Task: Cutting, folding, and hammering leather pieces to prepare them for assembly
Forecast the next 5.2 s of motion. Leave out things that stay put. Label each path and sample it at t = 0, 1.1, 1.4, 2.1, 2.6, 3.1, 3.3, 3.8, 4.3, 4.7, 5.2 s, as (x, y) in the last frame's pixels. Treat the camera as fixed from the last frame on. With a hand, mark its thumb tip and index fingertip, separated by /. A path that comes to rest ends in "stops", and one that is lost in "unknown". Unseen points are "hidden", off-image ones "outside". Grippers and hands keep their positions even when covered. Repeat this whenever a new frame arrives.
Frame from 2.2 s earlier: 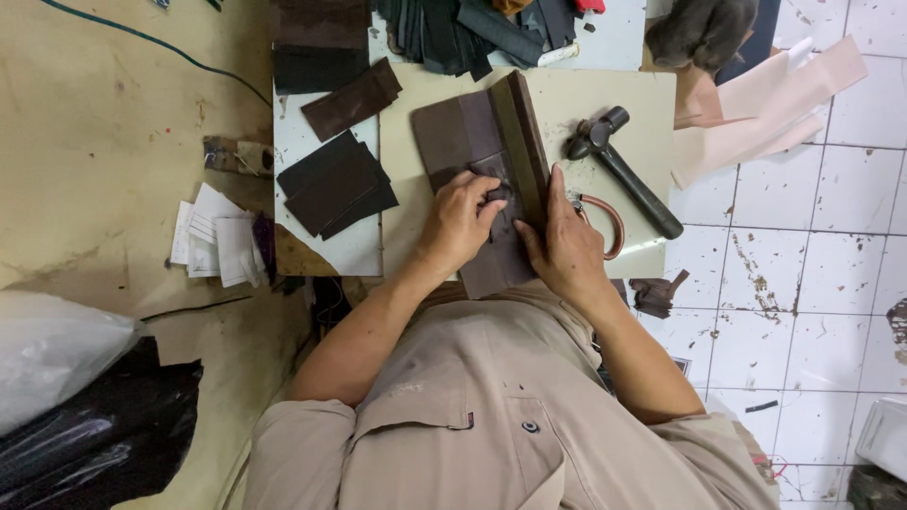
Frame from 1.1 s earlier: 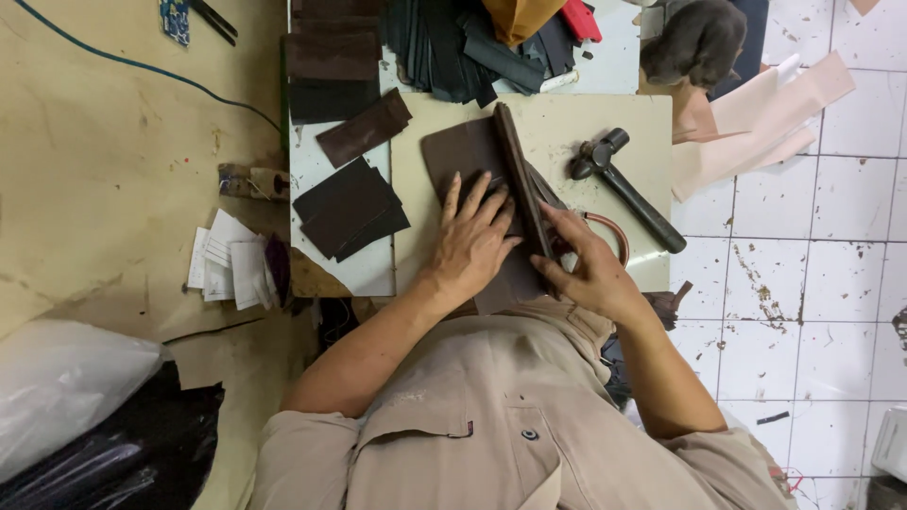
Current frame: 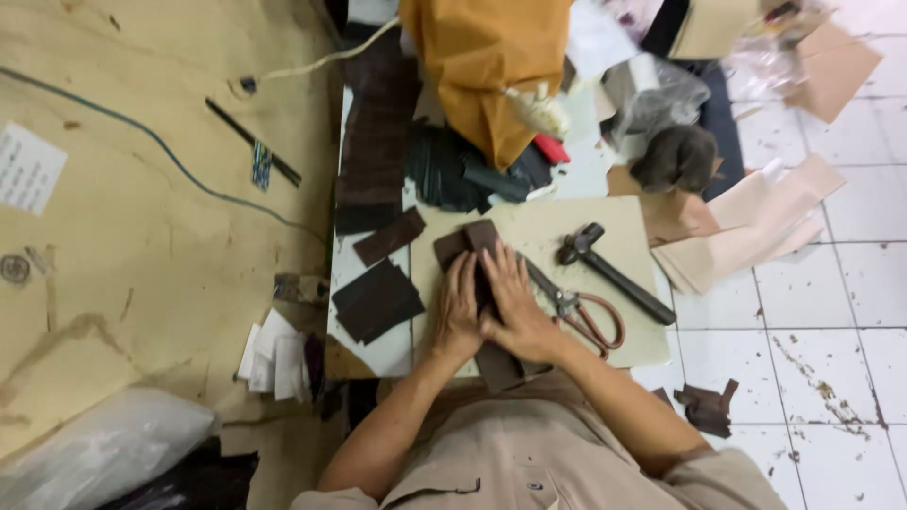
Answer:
small brown leather piece: hidden (527, 242) (566, 239) (559, 235) (559, 235) (560, 237) (561, 237) (559, 235) (559, 238) (560, 238) (533, 213)
black-handled hammer: (615, 273) (615, 273) (626, 269) (609, 234) (611, 237) (609, 262) (601, 277) (603, 269) (608, 238) (621, 234) (633, 261)
left hand: (483, 314)/(474, 258) (522, 255)/(531, 237) (540, 253)/(560, 244) (547, 249)/(555, 243) (546, 252)/(554, 245) (546, 254)/(555, 245) (547, 255)/(555, 245) (547, 253)/(554, 242) (546, 254)/(553, 244) (547, 252)/(550, 229) (522, 232)/(522, 216)
right hand: (472, 327)/(482, 253) (576, 289)/(585, 261) (602, 271)/(606, 249) (597, 220)/(602, 206) (603, 227)/(602, 213) (594, 252)/(592, 236) (586, 269)/(587, 251) (586, 261)/(586, 248) (593, 226)/(596, 214) (608, 222)/(607, 211) (612, 252)/(621, 237)

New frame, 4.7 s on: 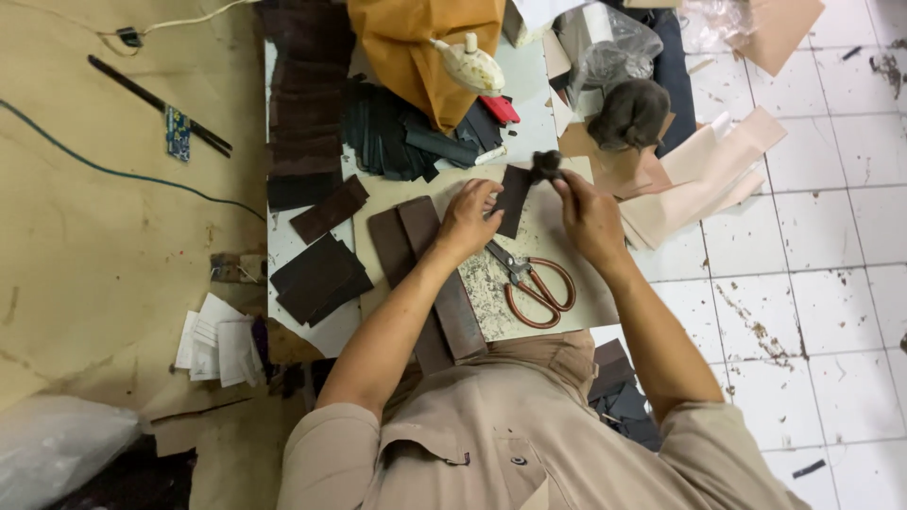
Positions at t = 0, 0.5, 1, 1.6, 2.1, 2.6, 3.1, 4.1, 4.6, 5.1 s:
small brown leather piece: (512, 201) (483, 175) (327, 216) stops
black-handled hammer: (570, 195) (584, 221) (571, 221) stops
black plastic bag: (142, 483) (142, 483) (142, 483) (142, 483) outside outside outside outside outside (84, 494)
left hand: (498, 216)/(500, 192) (469, 197)/(469, 180) (346, 260)/(338, 245) outside outside outside (214, 473)/(190, 460) (161, 488)/(151, 466) (174, 482)/(179, 453) (155, 498)/(176, 483)
right hand: (557, 183)/(556, 172) (562, 214)/(571, 198) (553, 219)/(563, 203) (321, 391)/(304, 380) outside outside outside outside outside outside

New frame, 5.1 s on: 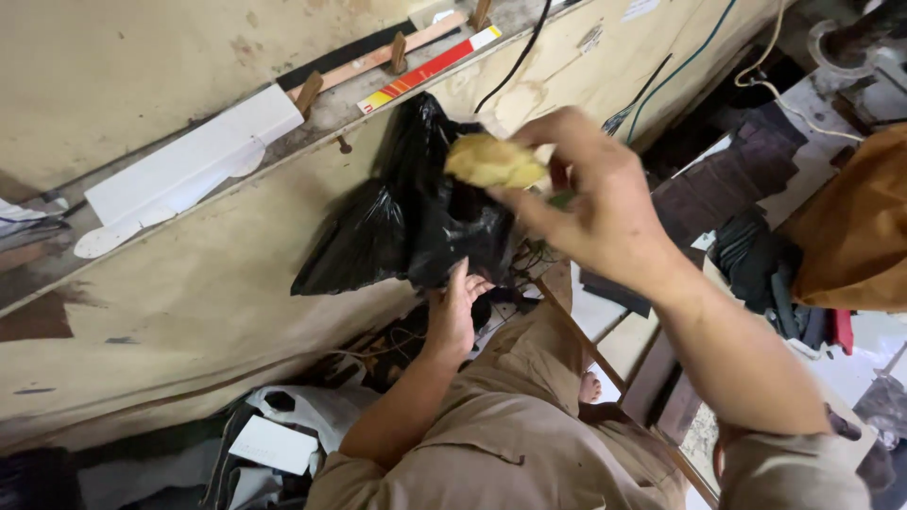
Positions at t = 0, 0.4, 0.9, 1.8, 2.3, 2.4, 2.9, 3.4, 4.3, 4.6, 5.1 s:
small brown leather piece: (617, 275) (617, 275) (617, 275) (617, 275) (617, 275) (617, 275) (617, 275) (617, 275) (617, 275) (617, 275) (640, 274)
black plastic bag: (408, 213) (472, 231) stops
yellow fried snack: (495, 163) (649, 331) outside outside outside outside (880, 324) (878, 333) stops
left hand: (464, 262)/(461, 267) (481, 280)/(490, 274) (653, 333)/(656, 328) (687, 334)/(690, 335) (684, 338)/(685, 335) (687, 338)/(688, 334) (683, 336)/(681, 334) (686, 339)/(685, 335) (700, 329)/(700, 321) (641, 268)/(638, 244) (636, 266)/(630, 262)
right hand: (503, 187)/(513, 146) (662, 349)/(683, 321) outside outside outside outside (890, 321)/(897, 332) (857, 462)/(830, 458) (730, 457)/(739, 456) (733, 470)/(738, 472) outside

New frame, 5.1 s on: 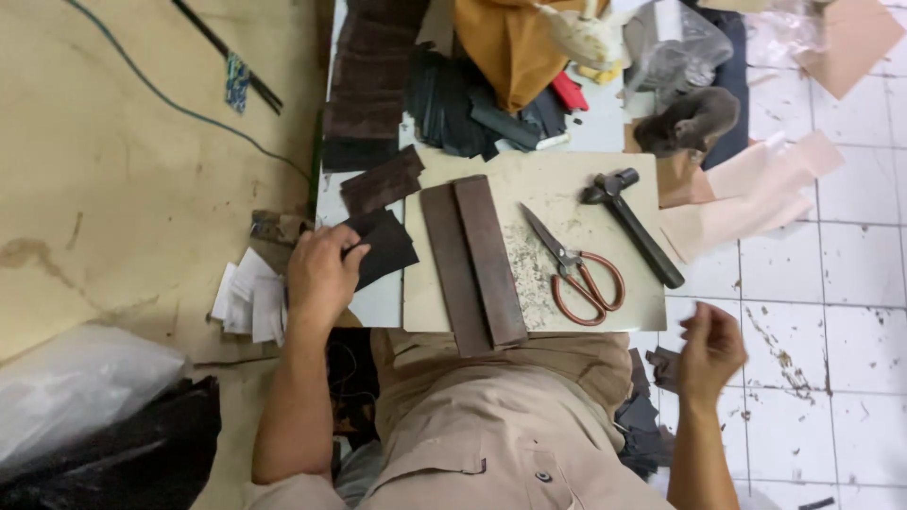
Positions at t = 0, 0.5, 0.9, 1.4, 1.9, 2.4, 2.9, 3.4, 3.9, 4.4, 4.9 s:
long brown hinged folding board: (473, 265) (471, 263) (482, 256) (481, 252) (481, 252) (480, 252) (482, 248) (481, 246) (481, 245) (471, 247) (473, 244)
small brown leather piece: (374, 248) (436, 283) (482, 258) (487, 265) (490, 258) (490, 262) (491, 263) (491, 263) (493, 263) hidden hidden
left hand: (363, 247)/(356, 246) (437, 286)/(438, 273) (482, 260)/(475, 238) (492, 272)/(486, 248) (489, 267)/(486, 244) (495, 274)/(490, 247) (499, 271)/(495, 250) (501, 281)/(497, 250) (509, 291)/(501, 249) (493, 298)/(489, 270) (473, 272)/(481, 247)
right hand: (702, 307)/(697, 310) (487, 309)/(505, 250) (537, 288)/(539, 246) (537, 282)/(539, 237) (535, 282)/(539, 238) (532, 284)/(537, 241) (533, 280)/(537, 236) (531, 277)/(535, 234) (527, 277)/(530, 234) (496, 300)/(501, 256) (507, 284)/(481, 191)

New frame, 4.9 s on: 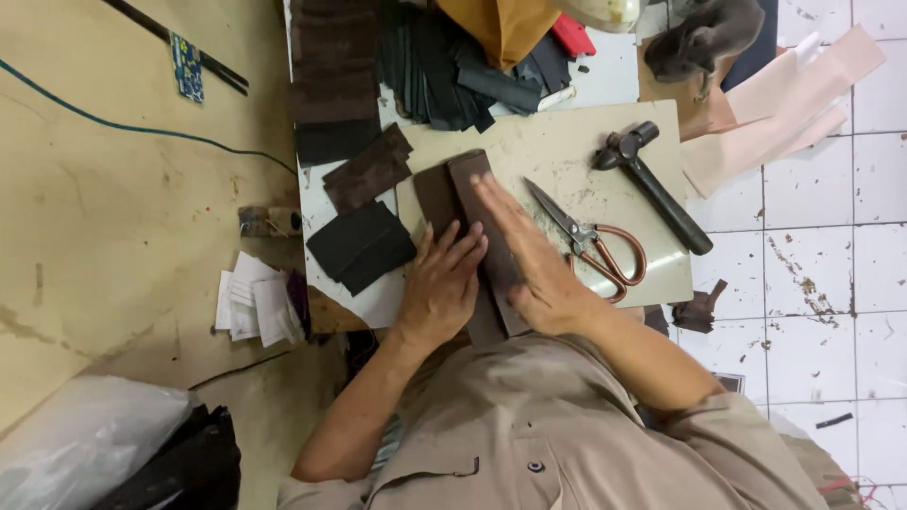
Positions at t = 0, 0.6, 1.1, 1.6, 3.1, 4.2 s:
long brown hinged folding board: (475, 246) (485, 246) (489, 245) (492, 246) (493, 259) (493, 259)
small brown leather piece: hidden hidden (503, 235) (497, 232) (538, 265) (382, 168)
left hand: (478, 268)/(484, 239) (488, 249)/(469, 215) (531, 242)/(500, 230) (507, 237)/(504, 223) (493, 272)/(488, 264) (355, 181)/(354, 184)
right hand: (518, 307)/(477, 191) (543, 303)/(554, 219) (545, 295)/(554, 229) (552, 297)/(558, 233) (565, 267)/(562, 269) (587, 253)/(567, 272)

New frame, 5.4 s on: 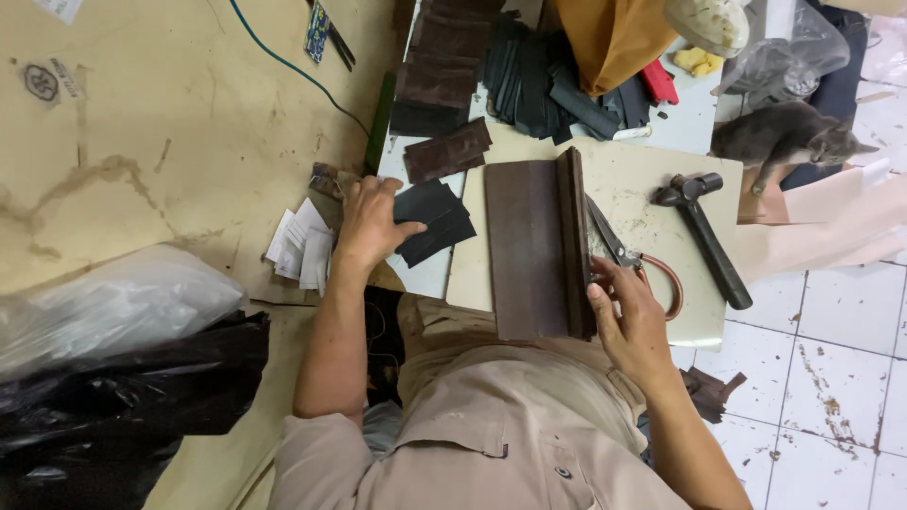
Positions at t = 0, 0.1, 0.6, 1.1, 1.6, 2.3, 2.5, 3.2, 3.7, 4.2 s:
small black leather piece: (428, 217) (428, 217) (423, 219) (439, 233) (523, 221) (666, 222) (664, 222) (464, 221) (521, 225) (529, 211)
copper-handled scissors: (628, 261) (628, 261) (627, 265) (629, 264) (645, 301) (647, 338) (645, 338) (648, 258) stops
left hand: (419, 230)/(398, 186) (419, 232)/(399, 188) (414, 221)/(401, 206) (418, 234)/(408, 221) (513, 210)/(498, 193) (627, 201)/(613, 202) (620, 200)/(614, 192) (451, 226)/(462, 221) (500, 240)/(524, 245) (512, 217)/(514, 202)
right hand: (593, 288)/(594, 259) (588, 288)/(593, 256) (631, 287)/(662, 254) (625, 298)/(642, 255) (615, 338)/(629, 294) (636, 367)/(621, 349) (634, 362)/(621, 352) (638, 279)/(657, 250) (570, 282)/(590, 233) (574, 282)/(589, 236)

